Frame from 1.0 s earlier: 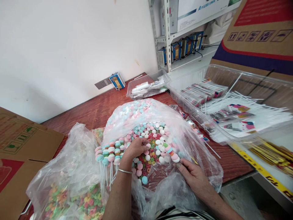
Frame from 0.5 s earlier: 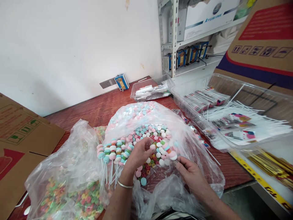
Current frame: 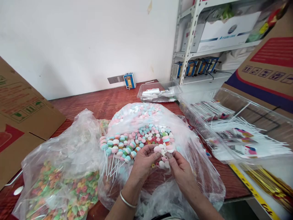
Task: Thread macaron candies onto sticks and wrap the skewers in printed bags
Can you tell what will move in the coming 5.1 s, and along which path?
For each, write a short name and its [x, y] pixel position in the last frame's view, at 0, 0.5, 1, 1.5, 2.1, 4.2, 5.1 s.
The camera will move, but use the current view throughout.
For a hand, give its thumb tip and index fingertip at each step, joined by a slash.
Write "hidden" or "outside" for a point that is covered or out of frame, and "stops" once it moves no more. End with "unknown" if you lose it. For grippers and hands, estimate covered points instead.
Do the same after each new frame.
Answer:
macaron candy skewer: [168, 145] [161, 160] [161, 161] [161, 161] [157, 160] hidden hidden
pink and white macaron candy: [157, 150] [148, 146] [149, 147] [152, 148] [150, 146] hidden hidden
large plastic bag of macaron candies: [155, 150] [155, 150] [155, 150] [155, 150] [155, 150] [161, 149] [150, 151]
left hand: [161, 152]/[159, 146] [152, 149]/[150, 142] [151, 148]/[149, 145] [155, 150]/[154, 147] [148, 140]/[151, 142] [124, 133]/[119, 123] [156, 205]/[159, 202]
right hand: [168, 156]/[165, 158] [168, 172]/[166, 178] [167, 173]/[166, 180] [165, 171]/[161, 177] [161, 171]/[159, 175] [157, 169]/[154, 167] outside

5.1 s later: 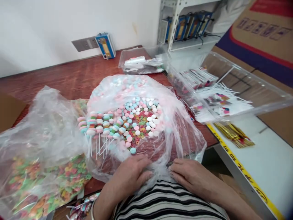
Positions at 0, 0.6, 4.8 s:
large plastic bag of macaron candies: [140, 125] [139, 119] [130, 108]
left hand: [148, 167]/[150, 164] [138, 139]/[140, 136] [84, 145]/[91, 131]
right hand: [171, 172]/[175, 180] [148, 152]/[144, 141] [122, 131]/[119, 125]

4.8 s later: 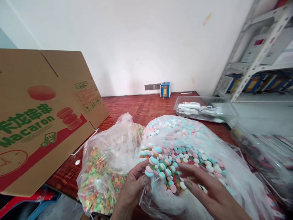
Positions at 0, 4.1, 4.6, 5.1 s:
large plastic bag of macaron candies: [195, 162] [187, 159] [188, 166] [189, 164]
left hand: [149, 175]/[151, 161] [170, 176]/[175, 177] [186, 201]/[194, 208] outside/[220, 219]
right hand: [184, 183]/[176, 170] outside [214, 175]/[213, 178] unknown

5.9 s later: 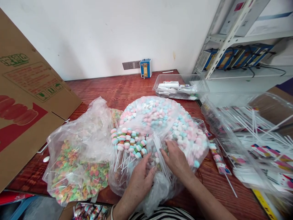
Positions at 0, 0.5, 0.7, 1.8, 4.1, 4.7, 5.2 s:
left hand: [155, 167]/[153, 153] [159, 171]/[161, 173] [155, 159]/[158, 160] [151, 161]/[154, 158] [161, 189]/[163, 180] [137, 206]/[143, 200] [158, 160]/[159, 153]
right hand: [162, 150]/[162, 147] [163, 149]/[163, 156] [163, 152]/[163, 158] [158, 162]/[155, 163] unknown

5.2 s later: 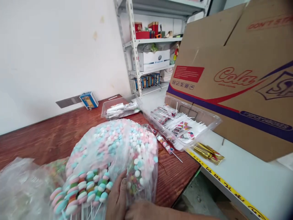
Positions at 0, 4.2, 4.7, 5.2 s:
stack of printed wrapper bags: [181, 128] [172, 123] [172, 126] [173, 120]
right hand: outside [182, 139]/[179, 133] [179, 127]/[178, 128] [176, 123]/[173, 125]

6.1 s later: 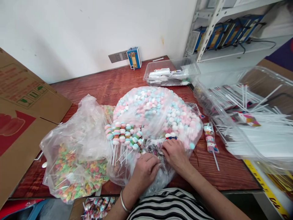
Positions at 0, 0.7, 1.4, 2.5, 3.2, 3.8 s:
single printed wrapper bag: hidden [151, 147] [141, 152] [134, 160] [98, 172] [89, 165]
left hand: [158, 164]/[161, 165] [150, 143]/[151, 146] [135, 147]/[134, 147] [145, 157]/[141, 154] [94, 166]/[98, 168] [85, 163]/[87, 166]
right hand: [163, 148]/[163, 150] [161, 146]/[163, 148] [157, 153]/[158, 147] [152, 157]/[145, 162] [140, 159]/[136, 161] [123, 152]/[123, 157]

